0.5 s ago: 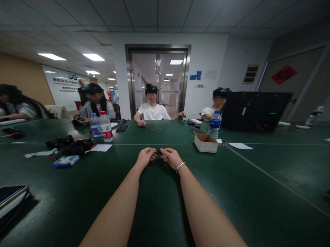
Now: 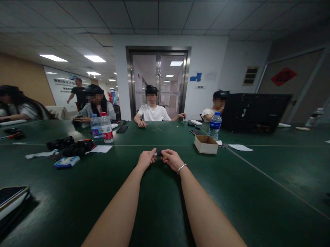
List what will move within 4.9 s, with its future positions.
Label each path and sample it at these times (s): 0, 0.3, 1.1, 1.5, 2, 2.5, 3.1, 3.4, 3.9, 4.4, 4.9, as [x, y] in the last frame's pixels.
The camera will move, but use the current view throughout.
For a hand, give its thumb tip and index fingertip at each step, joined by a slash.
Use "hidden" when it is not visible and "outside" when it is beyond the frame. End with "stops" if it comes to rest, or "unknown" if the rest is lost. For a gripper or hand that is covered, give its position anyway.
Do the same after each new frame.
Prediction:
left hand: [156, 148]/[155, 158] [154, 148]/[154, 158] [157, 150]/[155, 150] [159, 153]/[155, 149] [158, 154]/[156, 149] [156, 153]/[153, 145] [156, 151]/[155, 148] [154, 150]/[155, 149] [156, 153]/[155, 148] [155, 150]/[157, 150] [155, 151]/[158, 151]

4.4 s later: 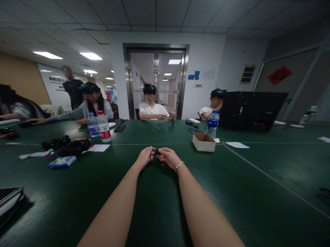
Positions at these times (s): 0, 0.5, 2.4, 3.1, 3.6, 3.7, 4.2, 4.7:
left hand: [153, 148]/[155, 148] [153, 149]/[156, 149] [139, 216]/[156, 196] [156, 152]/[155, 151] stops

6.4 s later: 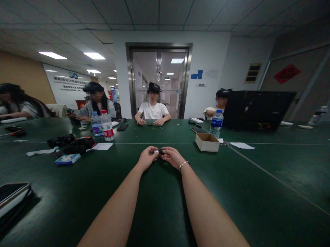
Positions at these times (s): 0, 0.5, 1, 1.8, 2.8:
left hand: [160, 153]/[158, 150] [157, 149]/[158, 153] [159, 152]/[159, 150] [158, 149]/[157, 154] [160, 146]/[159, 143]
right hand: [163, 152]/[162, 149] [163, 152]/[162, 149] [163, 152]/[163, 149] [163, 152]/[162, 149] [166, 145]/[162, 152]

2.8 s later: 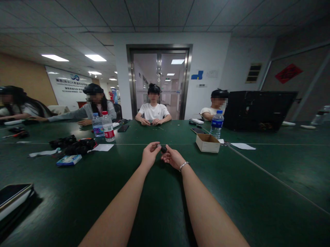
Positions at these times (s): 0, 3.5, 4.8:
small black device with silver metal end: [163, 149] [162, 162] [160, 159]
right hand: [166, 146]/[163, 153] [157, 166]/[160, 163] [155, 163]/[158, 159]

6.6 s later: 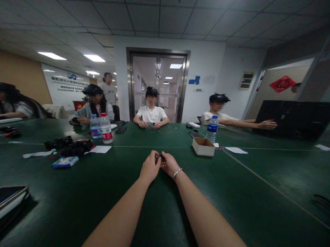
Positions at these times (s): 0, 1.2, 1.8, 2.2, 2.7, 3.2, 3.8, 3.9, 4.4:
left hand: [159, 158]/[159, 156] [158, 157]/[157, 156] [158, 157]/[157, 157] [157, 154]/[156, 157] [158, 156]/[157, 156] [159, 155]/[158, 158] [157, 153]/[156, 163] stops
right hand: [162, 152]/[162, 155] [163, 154]/[164, 151] [162, 156]/[162, 152] [161, 157]/[161, 153] [160, 154]/[162, 157] [161, 153]/[163, 160] [160, 160]/[161, 155] [161, 162]/[161, 156] [161, 164]/[162, 158]

